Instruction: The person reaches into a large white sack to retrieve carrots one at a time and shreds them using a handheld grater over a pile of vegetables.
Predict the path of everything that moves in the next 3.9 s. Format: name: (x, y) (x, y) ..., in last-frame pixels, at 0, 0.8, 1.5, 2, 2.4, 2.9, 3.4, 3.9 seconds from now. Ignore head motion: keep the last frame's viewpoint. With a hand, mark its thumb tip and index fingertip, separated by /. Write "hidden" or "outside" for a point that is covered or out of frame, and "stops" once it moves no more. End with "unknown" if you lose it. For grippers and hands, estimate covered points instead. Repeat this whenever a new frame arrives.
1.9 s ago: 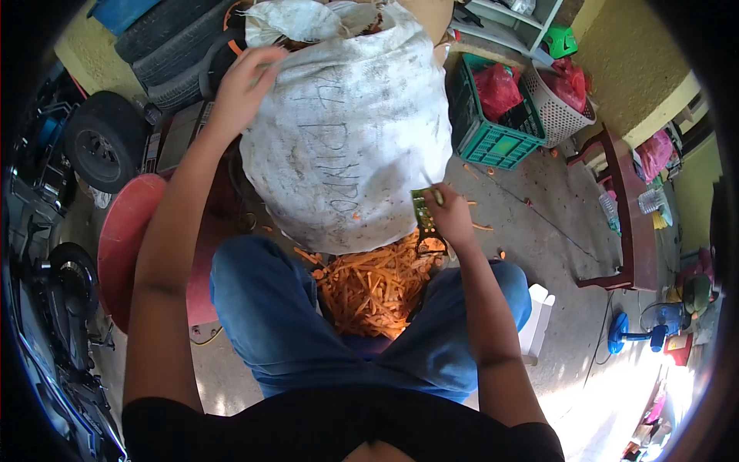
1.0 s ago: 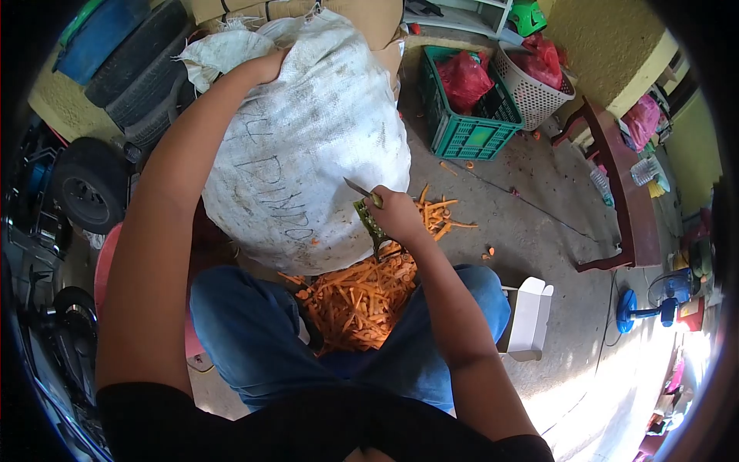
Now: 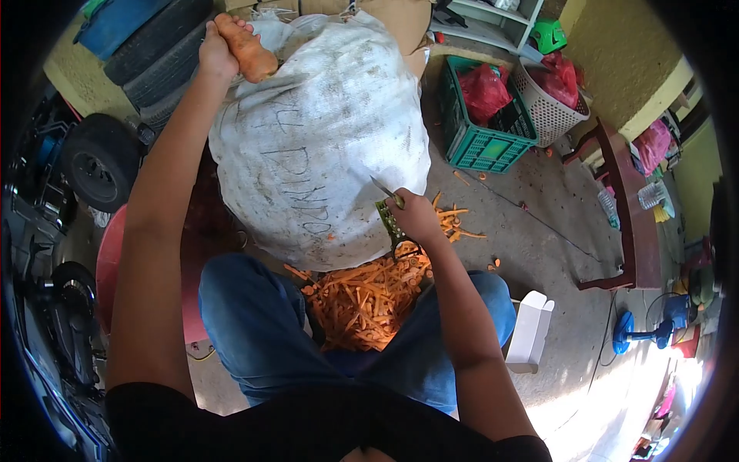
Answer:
green handheld grater-peeler: (391, 223) (408, 225) (411, 204) (338, 258) (426, 199) (390, 212) (339, 254) (357, 236)
small knife: (389, 193) (433, 203) (397, 215) (363, 226) (455, 187) (417, 196) (362, 225) (394, 209)
large carrot with a narrow tip: (246, 49) (349, 277) (361, 295) (348, 284) (361, 287) (357, 289) (346, 284) (347, 274)
left hand: (211, 24)/(239, 19) (346, 257)/(361, 267) (358, 274)/(374, 287) (342, 249)/(360, 255) (353, 262)/(368, 279) (350, 265)/(368, 277) (339, 249)/(356, 259) (339, 247)/(356, 255)
right hand: (389, 201)/(396, 200) (415, 199)/(412, 204) (425, 188)/(428, 198) (346, 225)/(348, 231) (443, 178)/(438, 184) (405, 193)/(405, 200) (349, 221)/(353, 225) (370, 207)/(369, 212)

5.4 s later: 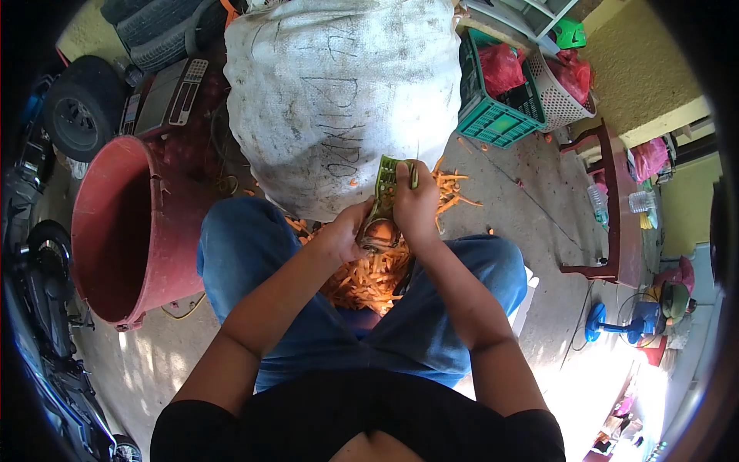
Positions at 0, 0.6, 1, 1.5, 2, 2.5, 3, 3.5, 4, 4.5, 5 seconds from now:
green handheld grater-peeler: (385, 195) (424, 167) (446, 156) (385, 192) (389, 191) (467, 161) (419, 166) (384, 196) (388, 185) (382, 194) (443, 163)
small knife: (416, 169) (463, 153) (471, 142) (410, 169) (426, 169) (502, 160) (448, 159) (420, 166) (416, 165) (418, 166) (482, 152)
large carrot with a narrow tip: (380, 232) (378, 211) (390, 229) (381, 230) (377, 227) (383, 218) (385, 227) (378, 231) (372, 223) (377, 231) (381, 216)
left hand: (372, 195)/(393, 205) (367, 193)/(386, 201) (381, 209)/(396, 230) (369, 193)/(390, 206) (370, 190)/(391, 202) (374, 199)/(396, 213) (380, 198)/(397, 211) (372, 193)/(392, 200) (374, 195)/(390, 203) (376, 202)/(392, 212) (375, 200)/(393, 212)
right hand: (402, 165)/(400, 170) (442, 144)/(437, 153) (467, 140)/(469, 142) (402, 165)/(404, 167) (408, 162)/(405, 165) (492, 145)/(480, 150) (437, 149)/(434, 151) (393, 164)/(395, 168) (404, 156)/(406, 163) (399, 162)/(396, 171) (463, 144)/(454, 151)

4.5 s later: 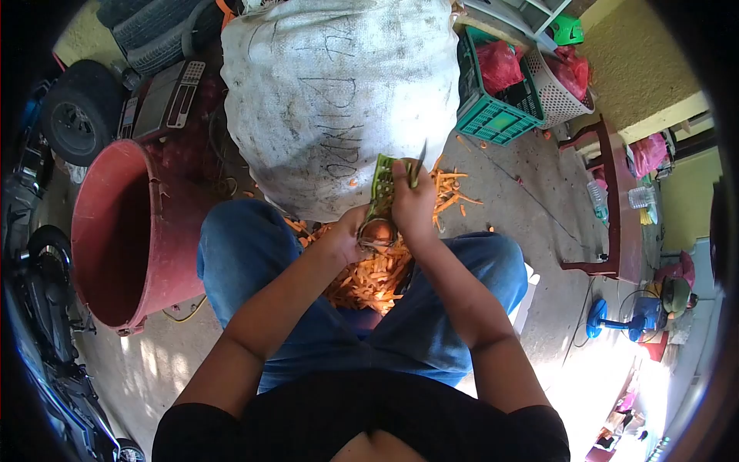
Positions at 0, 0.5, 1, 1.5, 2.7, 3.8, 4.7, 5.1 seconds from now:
green handheld grater-peeler: (382, 194) (442, 162) (456, 155) (401, 176) (417, 171) (431, 156) (462, 157) (407, 174)
small knife: (418, 165) (482, 150) (486, 148) (434, 163) (459, 153) (464, 147) (498, 153) (442, 162)
large carrot with a narrow tip: (378, 231) (381, 216) (390, 227) (383, 229) (381, 218) (395, 237) (390, 221) (378, 229)
left hand: (375, 202)/(392, 212) (374, 201)/(393, 212) (384, 207)/(399, 228) (379, 209)/(396, 219) (372, 200)/(393, 210) (389, 220)/(403, 231) (383, 208)/(407, 229) (370, 202)/(391, 216)
right hand: (398, 162)/(396, 171) (462, 143)/(453, 150) (474, 137)/(471, 146) (418, 151)/(420, 155) (439, 142)/(430, 151) (452, 136)/(449, 144) (488, 139)/(478, 143) (425, 152)/(424, 156)

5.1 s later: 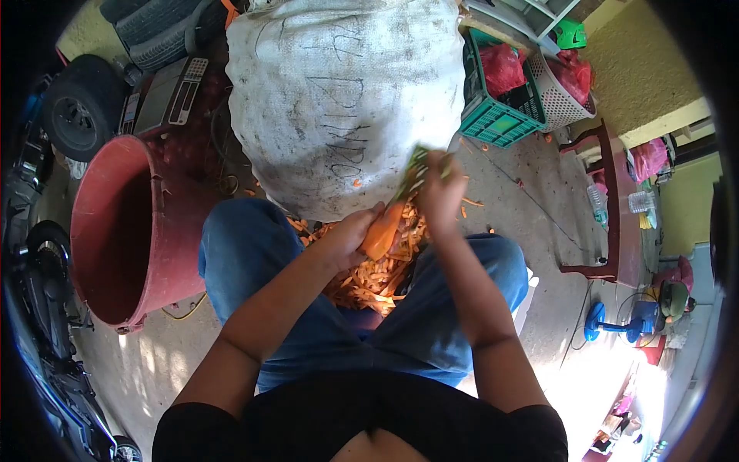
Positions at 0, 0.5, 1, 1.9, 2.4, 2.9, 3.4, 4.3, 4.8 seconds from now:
green handheld grater-peeler: (413, 176) (404, 199) (494, 159) (421, 214) (422, 215) (418, 210) (379, 235) (399, 223) (394, 224)
small knife: (448, 164) (448, 178) (528, 159) (420, 190) (427, 186) (418, 183) (383, 180) (397, 189) (396, 196)
large carrot with a narrow tip: (383, 230) (378, 233) (394, 230) (384, 203) (384, 204) (410, 255) (364, 189) (369, 194) (371, 196)
left hand: (375, 202)/(396, 217) (383, 204)/(402, 216) (392, 215)/(403, 226) (392, 213)/(386, 205) (392, 215)/(379, 213) (413, 267)/(416, 249) (364, 184)/(371, 172) (371, 213)/(366, 194) (370, 218)/(371, 196)
right hand: (432, 154)/(430, 158) (426, 165)/(420, 171) (519, 143)/(508, 143) (420, 197)/(422, 189) (412, 188)/(420, 185) (415, 191)/(419, 184) (365, 200)/(353, 190) (397, 197)/(403, 194) (395, 202)/(402, 195)

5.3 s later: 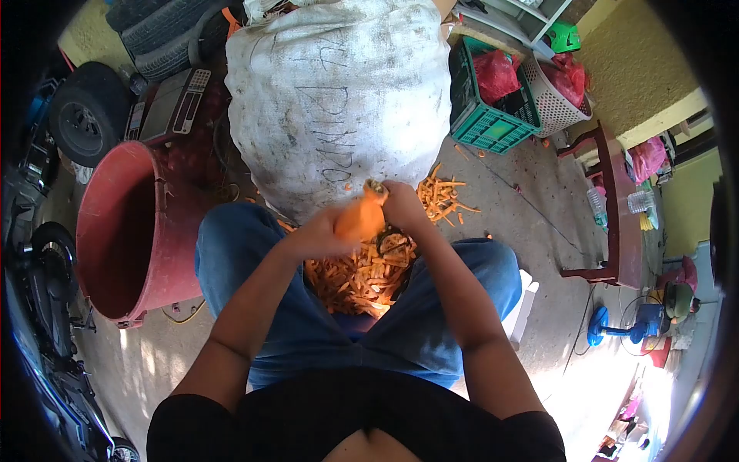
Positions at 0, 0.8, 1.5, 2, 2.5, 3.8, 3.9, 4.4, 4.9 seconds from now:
green handheld grater-peeler: (389, 234) (398, 238) (398, 229) (391, 228) (390, 227) (445, 194) (449, 189) (415, 189) (368, 218)
small knife: (380, 188) (379, 211) (379, 202) (368, 202) (368, 202) (471, 172) (481, 173) (446, 173) (398, 185)
long tapered carrot: hidden hidden hidden hidden hidden (390, 216) (387, 217) (369, 220) (364, 245)
left hand: (358, 247)/(365, 231) (199, 103)/(203, 89) (371, 8)/(367, 11) (349, 24)/(360, 17) (351, 34)/(362, 29) (348, 207)/(368, 203) (360, 207)/(380, 205) (357, 204)/(379, 211) (357, 212)/(377, 220)
right hand: (378, 196)/(381, 192) (392, 217)/(394, 213) (389, 209)/(394, 205) (380, 208)/(384, 204) (379, 208)/(384, 204) (453, 170)/(446, 173) (463, 167)/(454, 170) (432, 168)/(422, 173) (373, 188)/(380, 191)

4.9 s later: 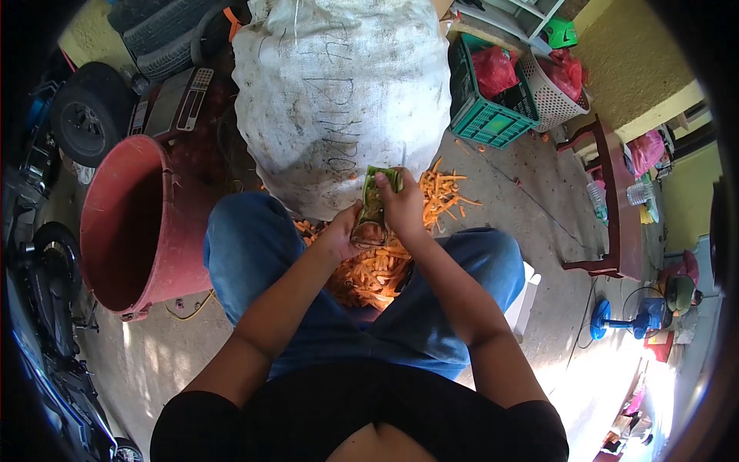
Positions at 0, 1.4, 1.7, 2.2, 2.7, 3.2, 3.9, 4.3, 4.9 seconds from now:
green handheld grater-peeler: (373, 203) (369, 202) (431, 160) (372, 194) (378, 189) (452, 152) (374, 193) (371, 195) (421, 162)
small knife: (402, 171) (397, 176) (458, 152) (398, 169) (412, 164) (483, 145) (404, 168) (398, 174) (463, 145)
long tapered carrot: (369, 231) (367, 233) (378, 230) (371, 227) (367, 229) (378, 214) (368, 228) (366, 229) (372, 211)
left hand: (362, 199)/(381, 207) (364, 202)/(380, 208) (374, 211)/(394, 223) (362, 197)/(378, 206) (365, 199)/(381, 209) (370, 202)/(385, 213) (362, 200)/(379, 207) (359, 202)/(378, 206) (364, 197)/(381, 208)
right hand: (378, 174)/(385, 177) (379, 173)/(384, 174) (444, 144)/(443, 151) (387, 168)/(390, 172) (388, 162)/(392, 166) (472, 135)/(470, 141) (387, 166)/(390, 170) (385, 168)/(389, 170) (441, 141)/(439, 147)

